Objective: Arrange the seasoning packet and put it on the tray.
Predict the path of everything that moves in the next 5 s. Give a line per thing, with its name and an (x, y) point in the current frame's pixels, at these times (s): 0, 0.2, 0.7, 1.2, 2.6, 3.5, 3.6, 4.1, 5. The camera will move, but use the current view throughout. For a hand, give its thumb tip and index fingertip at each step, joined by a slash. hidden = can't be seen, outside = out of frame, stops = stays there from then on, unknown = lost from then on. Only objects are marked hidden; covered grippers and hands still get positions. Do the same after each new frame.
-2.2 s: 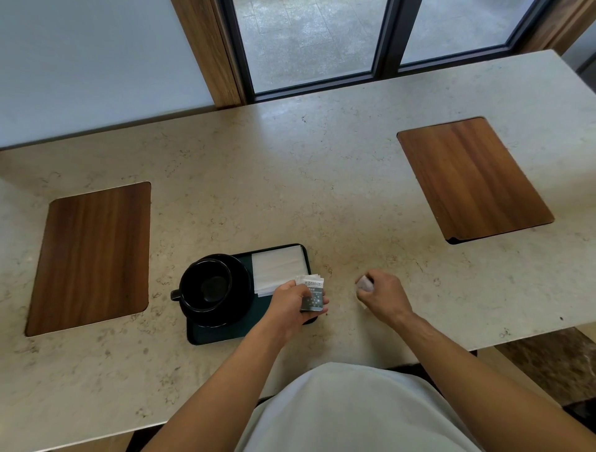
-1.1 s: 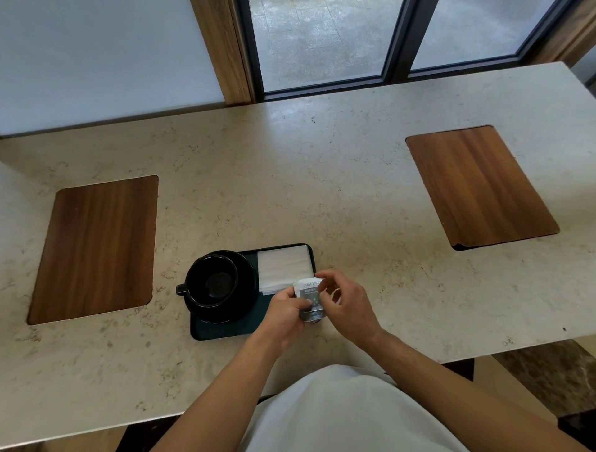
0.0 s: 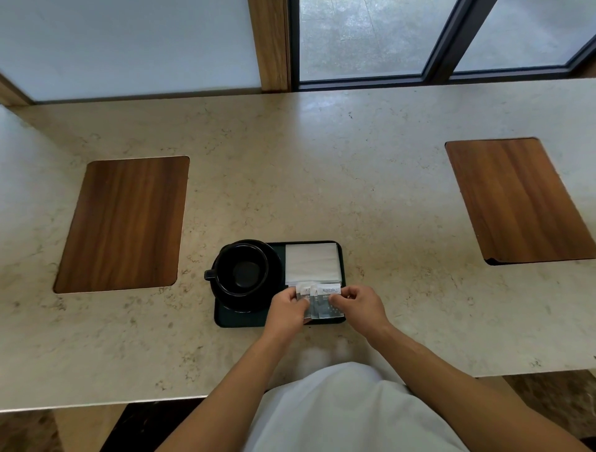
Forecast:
stack of seasoning packets: (319, 301) (321, 302) (312, 305) (305, 305) (302, 306) (273, 308) stops
left hand: (304, 303)/(313, 294) (308, 301)/(314, 295) (301, 303)/(302, 304) (288, 325)/(295, 311) (299, 333)/(303, 313) (208, 293)/(210, 284) (207, 287)/(209, 284) (211, 280)/(204, 272) (212, 287)/(215, 276)
right hand: (332, 296)/(331, 300) (335, 296)/(334, 301) (325, 299)/(325, 310) (326, 295)/(334, 287) (318, 312)/(316, 294) (284, 283)/(287, 266) (279, 280)/(284, 263) (278, 276)/(283, 258) (281, 282)/(283, 264)

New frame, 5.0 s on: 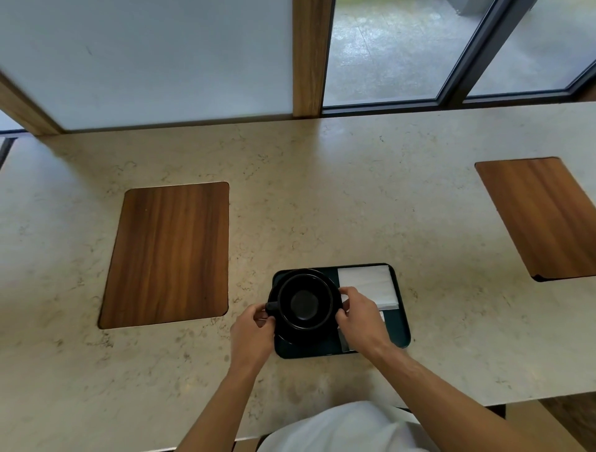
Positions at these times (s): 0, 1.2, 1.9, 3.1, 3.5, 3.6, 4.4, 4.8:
left hand: (271, 316)/(273, 304) (285, 342)/(283, 319) (278, 309)/(282, 288) (280, 292)/(286, 275) (328, 277)/(332, 268) (342, 277)/(347, 270) (352, 300)/(353, 280) (344, 299)/(347, 283)
right hand: (340, 308)/(338, 289) (325, 262)/(305, 276) (337, 285)/(327, 291) (336, 297)/(330, 296) (365, 296)/(359, 292) (375, 295)/(369, 290) (393, 296)/(387, 267) (388, 296)/(383, 265)

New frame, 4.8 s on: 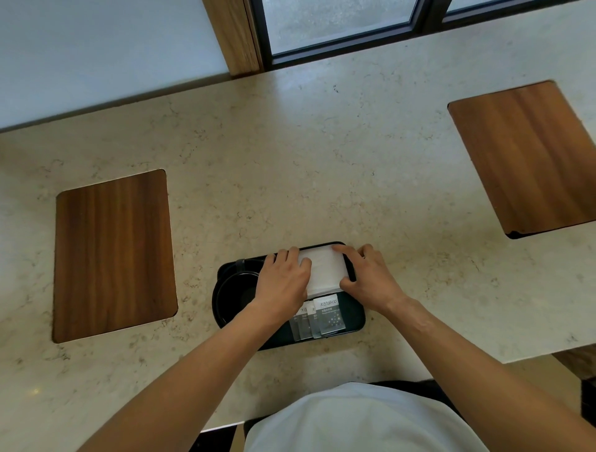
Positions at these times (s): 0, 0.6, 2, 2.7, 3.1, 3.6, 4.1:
left hand: (295, 286)/(297, 268) (300, 287)/(300, 265) (302, 280)/(302, 264) (315, 337)/(316, 326) (316, 344)/(315, 320) (308, 357)/(307, 327) (310, 356)/(307, 325)
right hand: (342, 277)/(338, 243) (345, 277)/(340, 243) (347, 277)/(343, 244) (344, 316)/(337, 299) (339, 327)/(328, 311) (332, 345)/(316, 321) (328, 341)/(312, 315)

